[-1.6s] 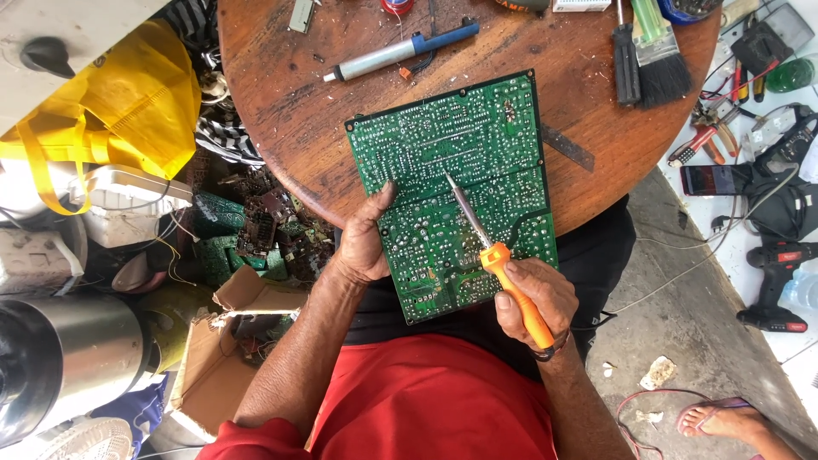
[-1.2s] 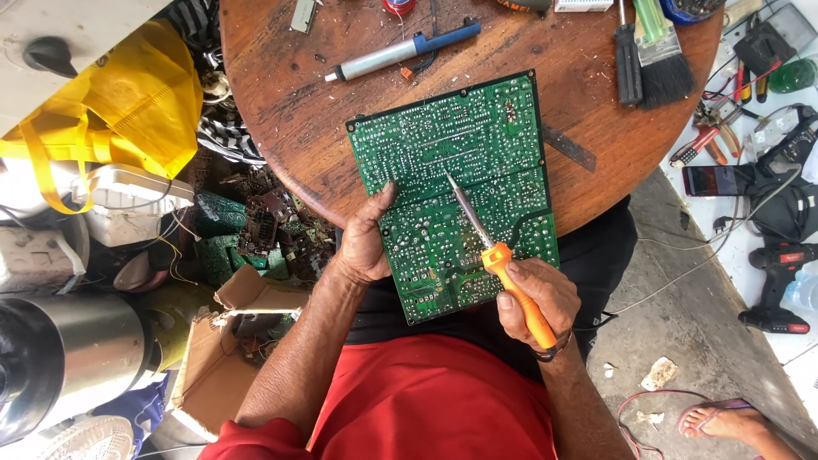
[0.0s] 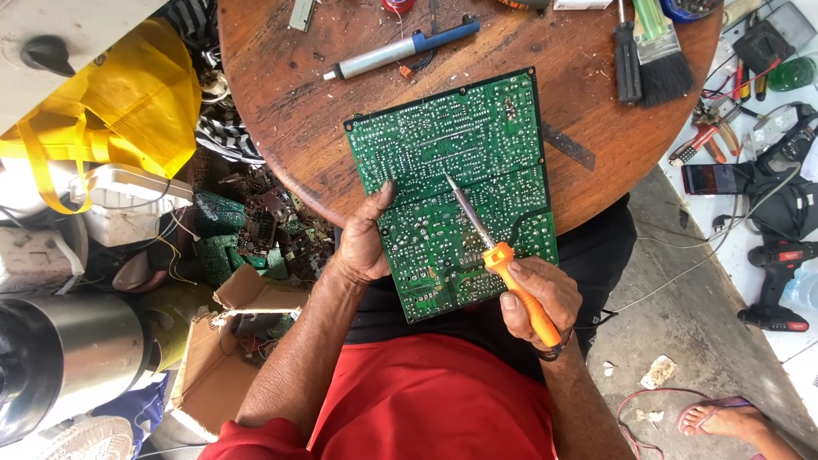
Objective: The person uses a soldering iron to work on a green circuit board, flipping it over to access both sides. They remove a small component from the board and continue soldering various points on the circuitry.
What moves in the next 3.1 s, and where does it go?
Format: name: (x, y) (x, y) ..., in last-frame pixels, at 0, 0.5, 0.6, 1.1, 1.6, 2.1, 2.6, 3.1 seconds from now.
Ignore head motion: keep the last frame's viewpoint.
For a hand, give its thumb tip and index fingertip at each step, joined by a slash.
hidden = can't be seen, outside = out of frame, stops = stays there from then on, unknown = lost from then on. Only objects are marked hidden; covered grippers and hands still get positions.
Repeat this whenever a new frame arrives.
green and tan circuit board: (456, 194) (458, 195) (455, 192) (451, 162) (523, 246) (507, 223) stops
orange-handled soldering iron: (501, 259) (503, 260) (504, 258) (619, 242) (645, 277) (702, 268) (697, 264) (691, 256)
left hand: (392, 179)/(421, 180) (393, 178)/(422, 177) (395, 180)/(422, 180) (401, 225)/(396, 183) (481, 286)/(512, 247) (479, 300)/(517, 257) (482, 292)/(536, 264) (481, 283)/(506, 244)
right hand: (503, 294)/(507, 268) (504, 294)/(508, 268) (511, 292)/(513, 264) (633, 308)/(638, 270) (655, 328)/(662, 292) (703, 346)/(717, 300) (699, 347)/(712, 300) (697, 337)/(709, 289)

